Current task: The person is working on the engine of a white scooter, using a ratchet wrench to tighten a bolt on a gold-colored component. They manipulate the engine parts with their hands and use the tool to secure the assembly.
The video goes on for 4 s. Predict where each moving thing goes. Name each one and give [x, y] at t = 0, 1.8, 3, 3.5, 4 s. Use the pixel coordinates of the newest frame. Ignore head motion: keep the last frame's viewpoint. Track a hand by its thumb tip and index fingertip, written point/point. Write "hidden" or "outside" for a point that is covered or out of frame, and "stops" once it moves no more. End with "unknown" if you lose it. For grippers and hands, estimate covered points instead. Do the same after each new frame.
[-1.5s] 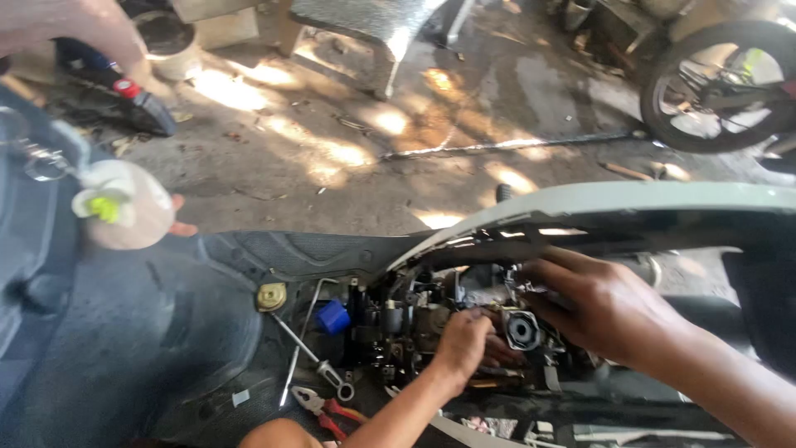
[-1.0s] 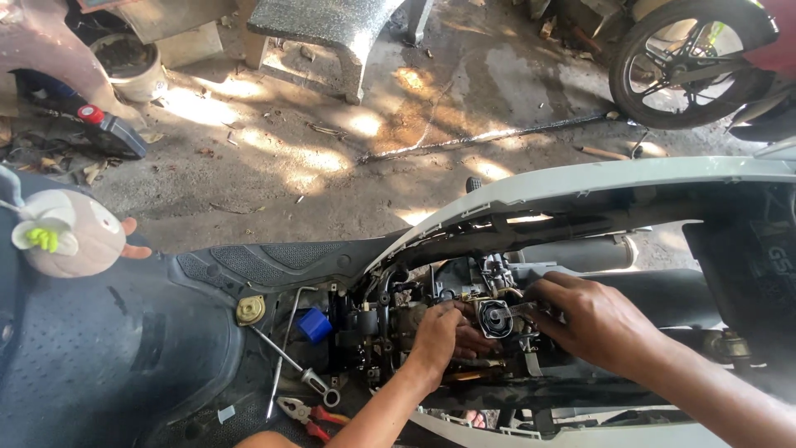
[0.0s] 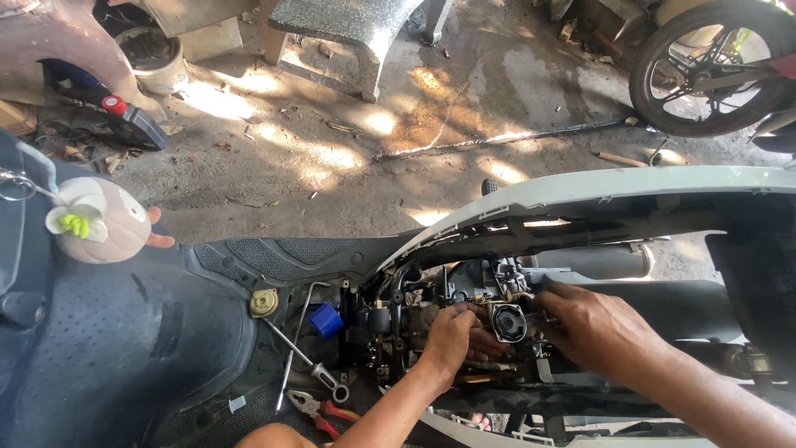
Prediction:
gold carburetor cap: [262, 302] [268, 289] [564, 317] [518, 338] [485, 319]
right hand: [544, 332]/[542, 308] [289, 291]/[270, 276] [597, 322]/[534, 305] [548, 361]/[499, 333] [513, 341]/[464, 319]

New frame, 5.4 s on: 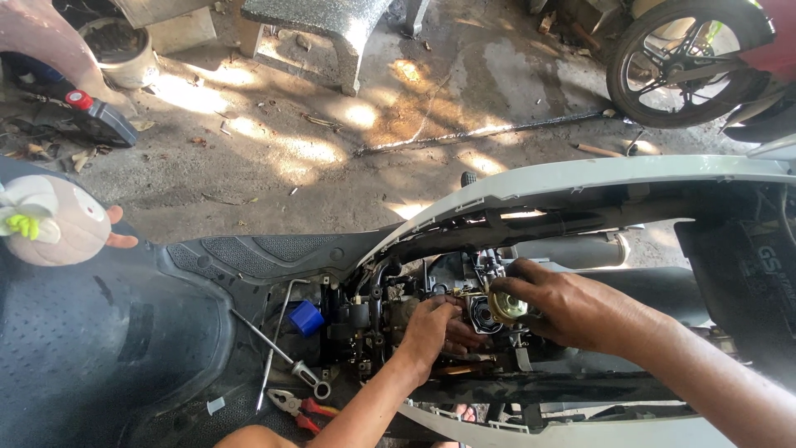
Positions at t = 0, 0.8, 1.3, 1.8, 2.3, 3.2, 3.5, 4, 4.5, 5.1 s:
gold carburetor cap: [507, 304] [515, 300] [506, 307] [502, 305] [513, 295] [529, 274] [538, 273] [534, 274] stops
left hand: [452, 306]/[471, 310] [473, 309]/[475, 308] [464, 307]/[478, 308] [465, 307]/[477, 307] [463, 305]/[476, 307] [465, 299]/[476, 303] [466, 300]/[476, 306] [464, 298]/[474, 299] stops
right hand: [531, 328]/[486, 279] [534, 327]/[502, 271] [525, 328]/[488, 280] [516, 328]/[492, 275] [528, 319]/[503, 268] [547, 298]/[522, 253] [557, 294]/[534, 250] [552, 295]/[528, 253] stops

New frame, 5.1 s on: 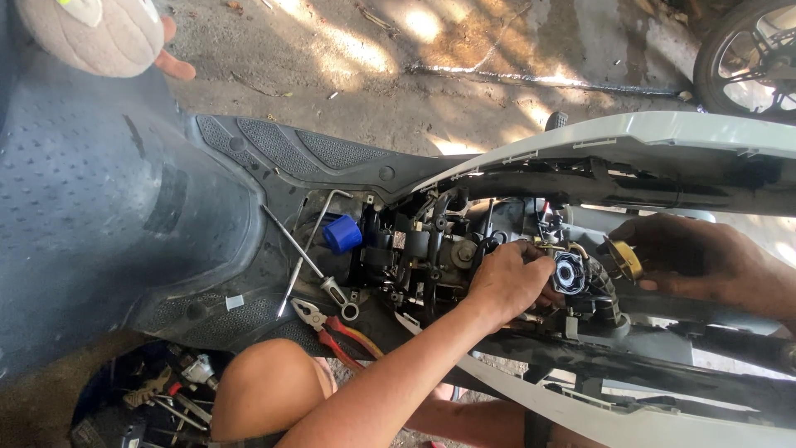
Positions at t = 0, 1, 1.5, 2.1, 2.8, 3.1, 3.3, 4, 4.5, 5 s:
gold carburetor cap: [624, 259] [609, 265] [593, 273] [581, 276] [575, 280] [572, 282] [571, 282] [573, 280] [567, 285] [565, 286]
left hand: [548, 263]/[551, 268] [549, 256]/[555, 269] [548, 257]/[558, 271] [548, 263]/[558, 283] [545, 265]/[555, 286] [546, 264]/[560, 283] [546, 265]/[553, 287] [556, 281]/[542, 287] [569, 288]/[530, 277] [578, 288]/[546, 277]
right hand: [642, 287]/[622, 237] [627, 294]/[609, 240] [609, 302]/[592, 241] [596, 302]/[578, 248] [591, 303]/[567, 254] [592, 305]/[562, 255] [589, 304]/[560, 256] [587, 301]/[558, 260] [588, 302]/[555, 255] [580, 284]/[567, 257]

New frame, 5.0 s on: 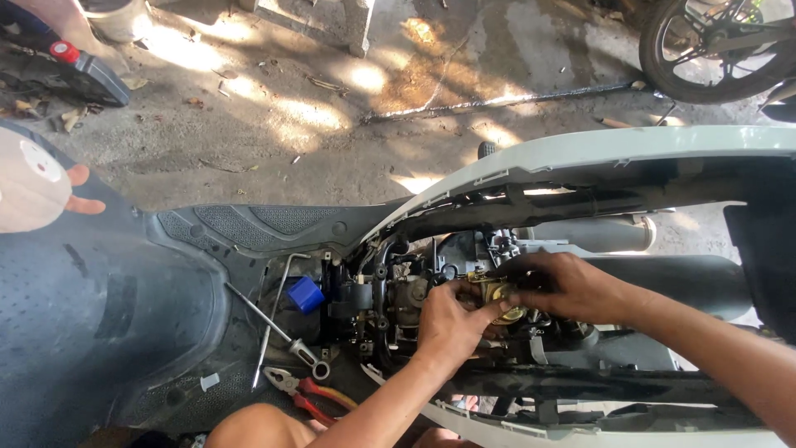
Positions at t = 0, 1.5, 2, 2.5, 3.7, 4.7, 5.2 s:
long screwdriver with silver ring handle: [279, 330] [286, 337] [556, 282] [644, 290] [627, 304] [616, 302] [612, 303]
left hand: [510, 305]/[487, 298] [463, 294]/[459, 282] [508, 304]/[493, 292] [511, 318]/[496, 310] [513, 313]/[497, 304] stops
right hand: [514, 299]/[504, 274] [296, 342]/[291, 336] [488, 285]/[473, 241] [610, 305]/[608, 291] [593, 323]/[586, 305] [576, 326]/[574, 305] [576, 325]/[563, 305]

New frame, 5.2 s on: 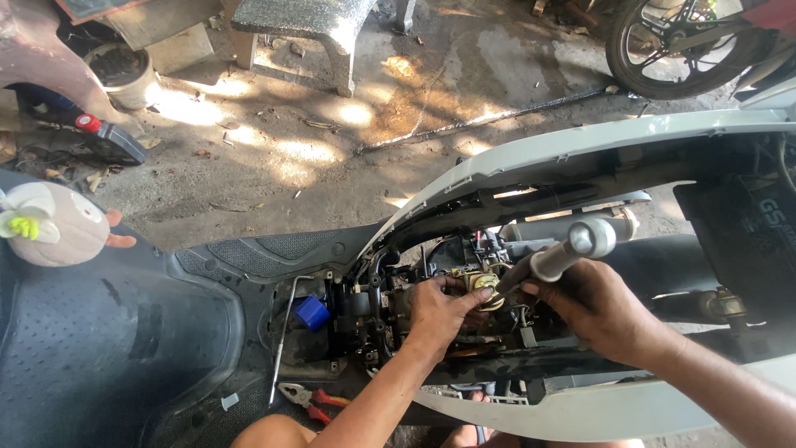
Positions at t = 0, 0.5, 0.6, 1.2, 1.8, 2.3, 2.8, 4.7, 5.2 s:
long screwdriver with silver ring handle: [547, 265] [548, 267] [550, 268] [550, 260] [548, 257] [540, 249] [528, 247] [305, 237] [274, 240]
right hand: [531, 292]/[522, 278] [525, 293]/[520, 282] [521, 294]/[520, 281] [522, 292]/[519, 280] [520, 289]/[517, 281] [515, 286]/[514, 281] [509, 288]/[511, 280] [301, 263]/[320, 263] [280, 254]/[274, 246]

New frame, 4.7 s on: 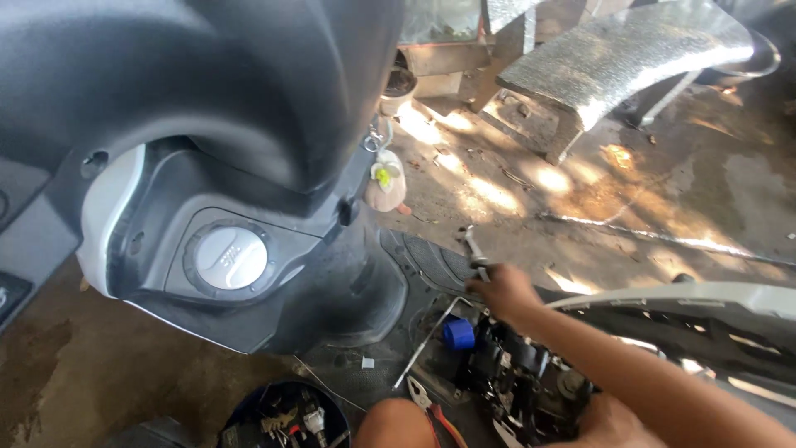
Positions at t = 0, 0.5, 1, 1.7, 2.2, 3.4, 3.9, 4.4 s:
long screwdriver with silver ring handle: [480, 265] [431, 248] [445, 241] [695, 402] [674, 396] [662, 385] [655, 407] [660, 403]
right hand: [466, 286]/[479, 294] [431, 264]/[428, 254] [448, 255]/[444, 243] [715, 433]/[710, 420] [691, 422]/[686, 412] [673, 419]/[672, 404] [694, 430]/[672, 411] [687, 432]/[673, 410]

